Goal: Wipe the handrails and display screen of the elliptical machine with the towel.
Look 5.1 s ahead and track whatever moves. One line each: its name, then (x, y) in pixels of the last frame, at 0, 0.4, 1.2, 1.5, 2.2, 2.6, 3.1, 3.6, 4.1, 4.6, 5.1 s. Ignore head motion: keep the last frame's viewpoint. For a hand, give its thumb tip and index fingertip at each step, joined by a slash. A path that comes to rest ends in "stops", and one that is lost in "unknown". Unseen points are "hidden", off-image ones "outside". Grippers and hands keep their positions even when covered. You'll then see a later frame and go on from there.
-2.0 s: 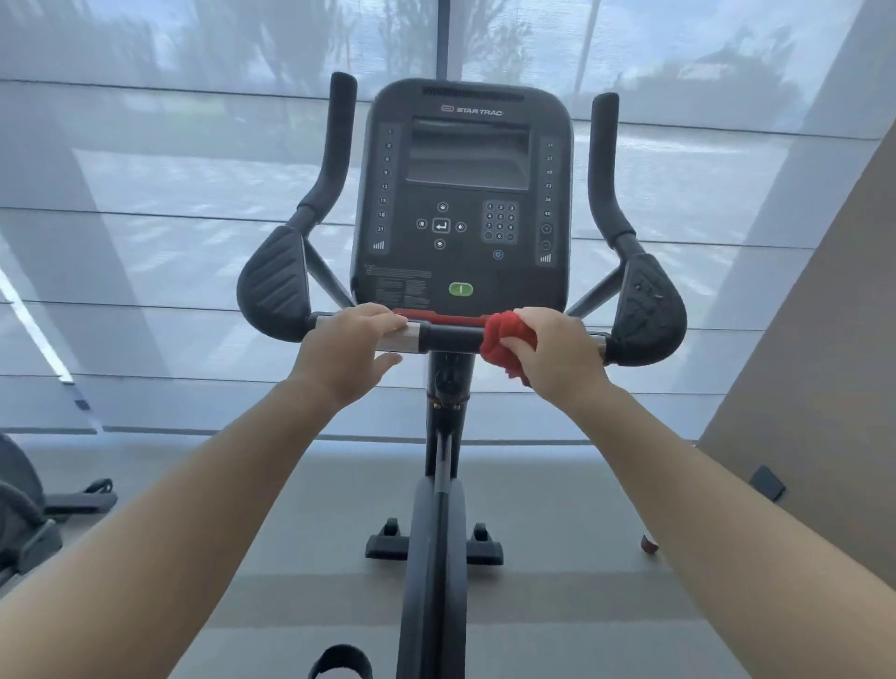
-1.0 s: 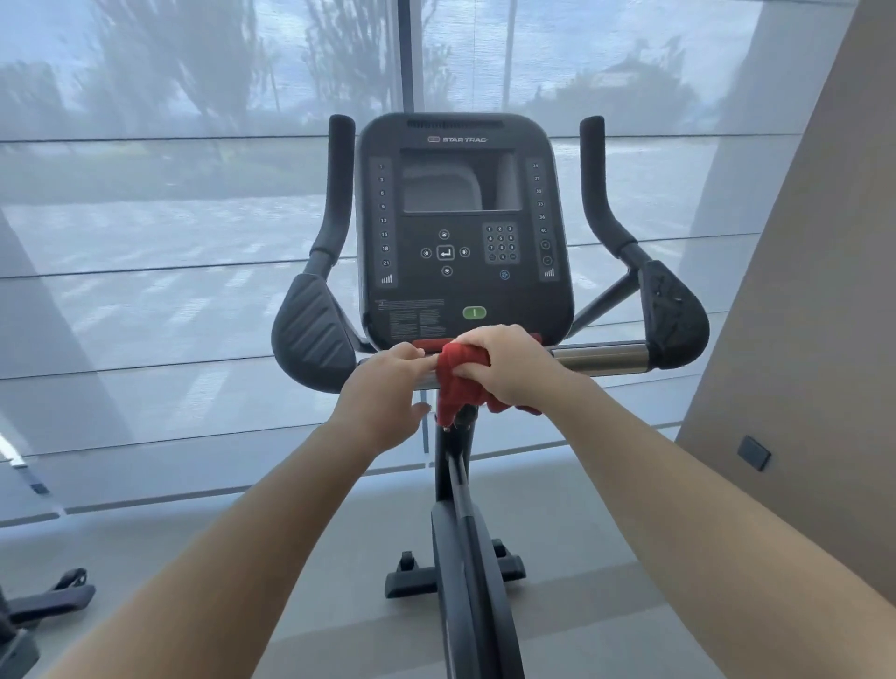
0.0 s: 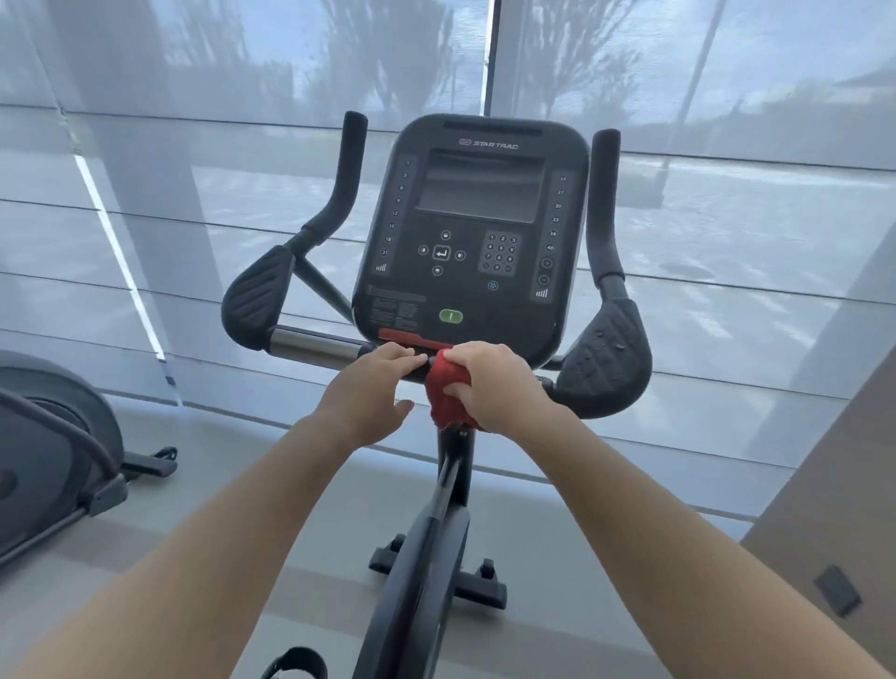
red towel: (449, 388) (430, 390) (440, 383) (511, 402) (501, 398) (460, 390) (466, 390) (518, 402) (496, 398) (531, 406) (541, 413)
left hand: (413, 396)/(426, 346) (404, 398)/(426, 341) (401, 397)/(424, 343) (403, 396)/(424, 344) (446, 383)/(450, 344) (410, 377)/(423, 348) (429, 371)/(434, 344) (501, 398)/(528, 364) (481, 397)/(506, 360) (551, 410)/(556, 367) (559, 396)/(550, 360)
right hand: (450, 380)/(442, 380) (423, 380)/(426, 374) (439, 404)/(439, 362) (517, 419)/(516, 374) (492, 392)/(504, 374) (459, 394)/(466, 374) (455, 400)/(466, 358) (559, 414)/(562, 361) (563, 413)/(568, 358) (577, 420)/(581, 363) (576, 418)/(583, 363)

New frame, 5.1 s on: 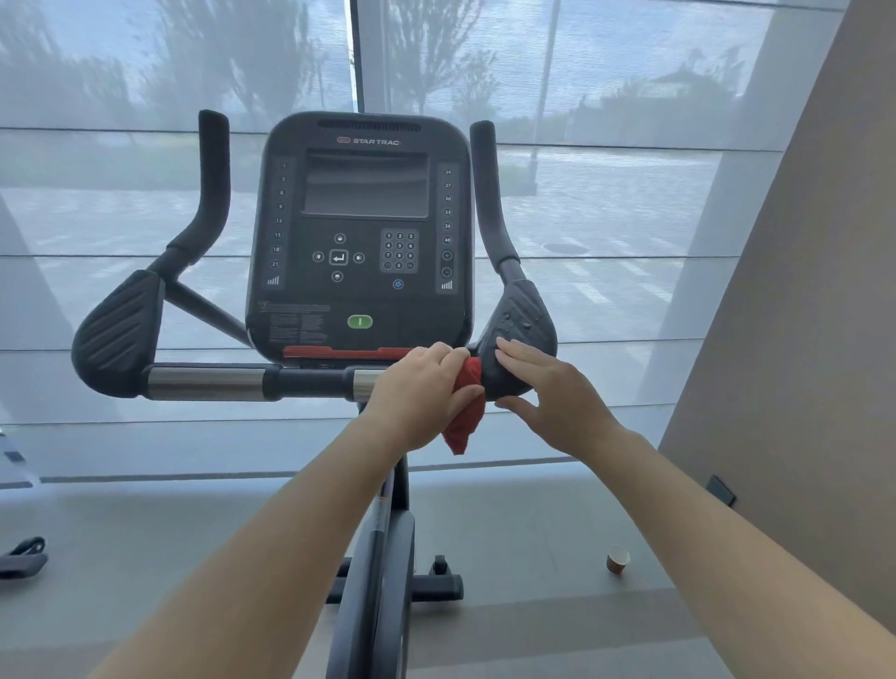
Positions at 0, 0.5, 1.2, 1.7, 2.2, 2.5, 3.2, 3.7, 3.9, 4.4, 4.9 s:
red towel: (466, 402) (410, 400) (458, 400) (347, 403) (342, 406) (356, 404) (478, 399) (509, 362) (533, 336) (512, 373) (502, 375)
left hand: (480, 383)/(466, 349) (417, 401)/(413, 353) (466, 404)/(463, 352) (346, 396)/(338, 355) (334, 400)/(335, 356) (354, 385)/(358, 355) (492, 383)/(473, 363) (508, 325)/(490, 311) (539, 314)/(514, 293) (526, 393)/(490, 328) (499, 388)/(491, 348)
right hand: (499, 400)/(497, 347) (491, 397)/(488, 347) (502, 408)/(498, 366) (496, 407)/(497, 367) (428, 416)/(429, 371) (486, 418)/(490, 374) (542, 383)/(521, 348) (574, 363)/(558, 330) (588, 341)/(574, 306) (538, 380)/(514, 348) (514, 378)/(492, 342)

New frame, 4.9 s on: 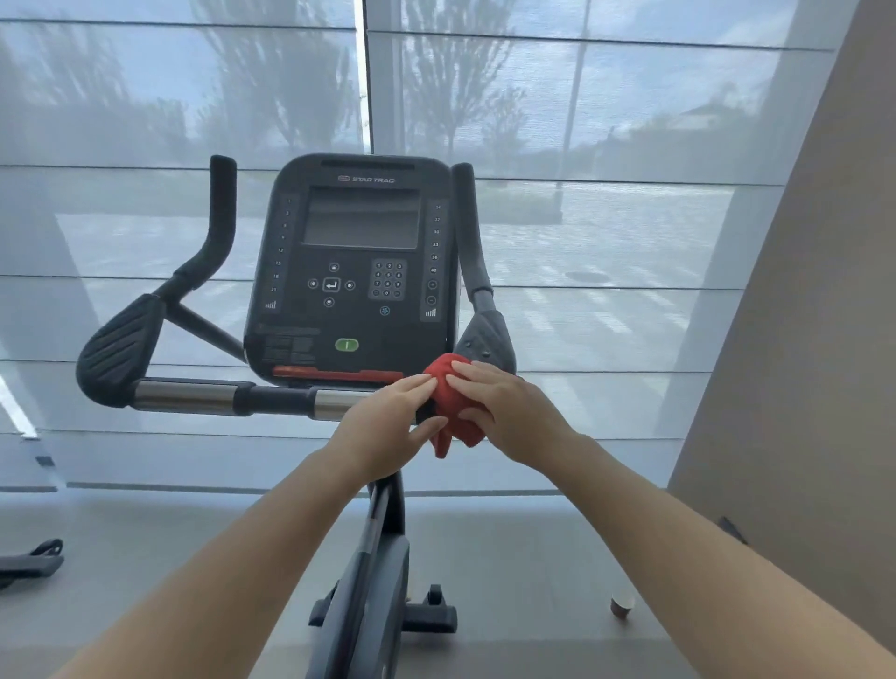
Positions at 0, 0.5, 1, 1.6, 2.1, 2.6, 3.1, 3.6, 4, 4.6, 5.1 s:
red towel: (454, 400) (479, 363) (493, 357) (480, 366) (471, 380) (467, 391) (470, 384) (480, 354) (483, 354) (469, 355) (507, 370)
left hand: (446, 413)/(445, 374) (478, 374)/(466, 345) (439, 384)/(436, 388) (435, 385)/(436, 386) (435, 403)/(421, 388) (432, 405)/(420, 386) (431, 409)/(420, 384) (413, 404)/(406, 374) (413, 407)/(401, 384) (416, 404)/(411, 369) (508, 366)/(498, 325)
right hand: (463, 404)/(445, 369) (494, 359)/(480, 357) (510, 353)/(491, 346) (504, 381)/(492, 371) (477, 403)/(466, 363) (464, 401)/(459, 376) (470, 374)/(467, 368) (486, 338)/(485, 348) (485, 340)/(483, 350) (467, 338)/(467, 345) (517, 357)/(521, 323)

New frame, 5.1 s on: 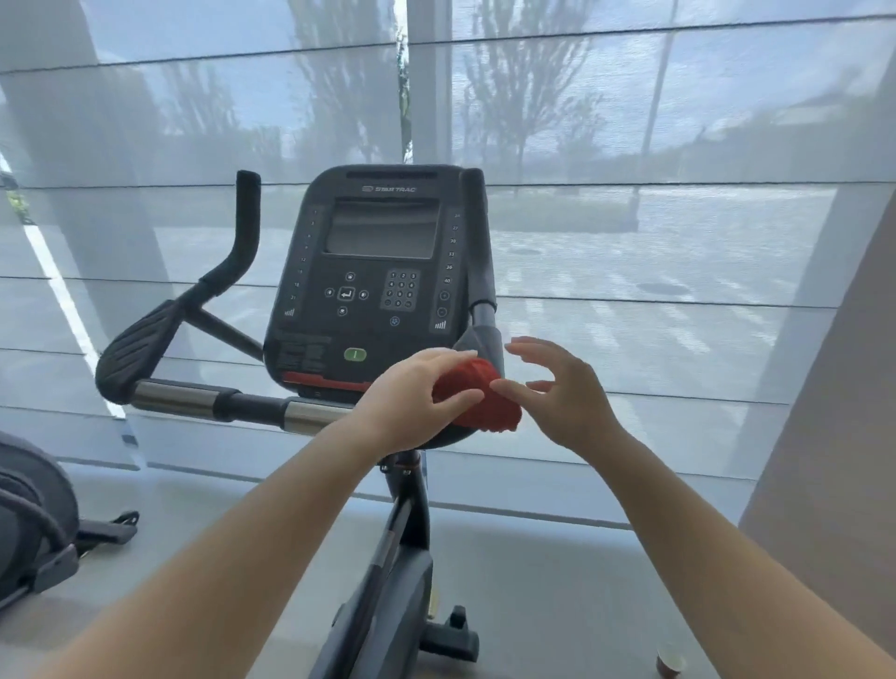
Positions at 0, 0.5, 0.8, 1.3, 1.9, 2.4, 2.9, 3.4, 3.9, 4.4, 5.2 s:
red towel: (480, 395) (504, 367) (497, 366) (507, 350) (497, 318) (496, 317) (497, 323) (493, 312) (497, 314) (484, 315) (474, 335)
left hand: (479, 391)/(476, 344) (500, 355)/(493, 328) (490, 361)/(479, 328) (505, 348)/(489, 325) (501, 309)/(486, 302) (505, 311)/(488, 313) (503, 312)/(483, 304) (492, 308)/(485, 317) (501, 318)/(480, 320) (485, 336)/(490, 313) (459, 340)/(471, 320)
right hand: (493, 381)/(505, 343) (543, 406)/(547, 377) (514, 388)/(503, 352) (542, 355)/(530, 329) (518, 306)/(500, 282) (492, 299)/(471, 276) (497, 294)/(478, 273) (512, 291)/(492, 272) (520, 299)/(503, 276) (472, 300)/(479, 307) (475, 337)/(469, 321)

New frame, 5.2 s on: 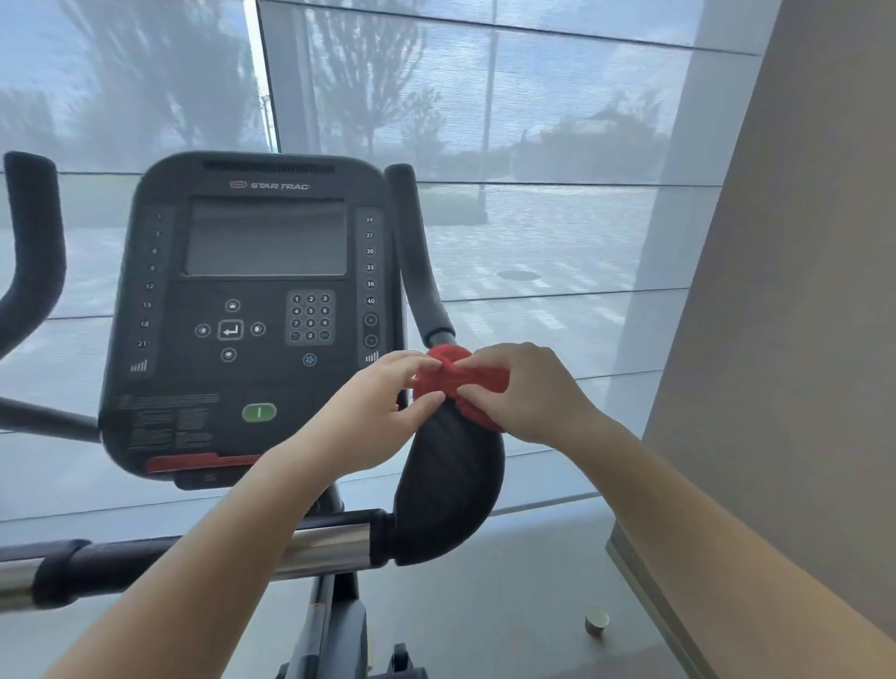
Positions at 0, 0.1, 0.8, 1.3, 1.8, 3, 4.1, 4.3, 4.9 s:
red towel: (456, 382) (459, 381) (419, 300) (416, 310) (415, 310) (419, 321) (428, 315) (433, 310) (414, 228)
left hand: (442, 392)/(445, 362) (444, 386)/(451, 354) (386, 248)/(393, 205) (371, 217)/(405, 157) (409, 225)/(403, 158) (404, 223)/(402, 157) (415, 229)/(408, 160) (414, 226)/(408, 159) (382, 199)/(381, 145)
right hand: (460, 385)/(446, 364) (463, 384)/(450, 362) (440, 296)/(425, 281) (432, 300)/(423, 284) (424, 298)/(420, 282) (429, 304)/(424, 293) (425, 300)/(436, 287) (436, 299)/(436, 282) (414, 222)/(428, 168)

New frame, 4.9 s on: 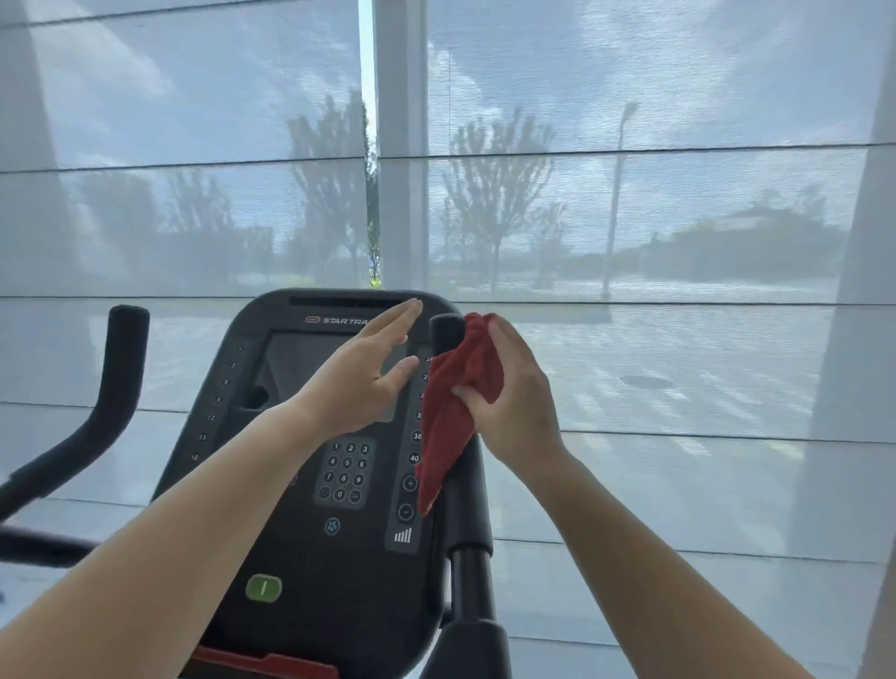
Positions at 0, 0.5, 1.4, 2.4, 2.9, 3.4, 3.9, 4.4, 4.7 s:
red towel: (456, 392) (455, 421) (459, 457) (476, 557) (470, 590) (445, 584) (476, 343) (476, 447) (483, 502)
left hand: (418, 359)/(424, 299) (440, 353)/(447, 302) (443, 392)/(446, 329) (494, 561)/(512, 500) (463, 600)/(488, 560) (435, 571)/(478, 551) (489, 365)/(508, 347) (481, 469)/(509, 465) (478, 514)/(515, 519)
right hand: (457, 385)/(480, 321) (469, 416)/(467, 366) (471, 456)/(466, 425) (566, 545)/(561, 516) outside outside (493, 635)/(498, 577) (452, 625)/(452, 562) outside/(477, 619)

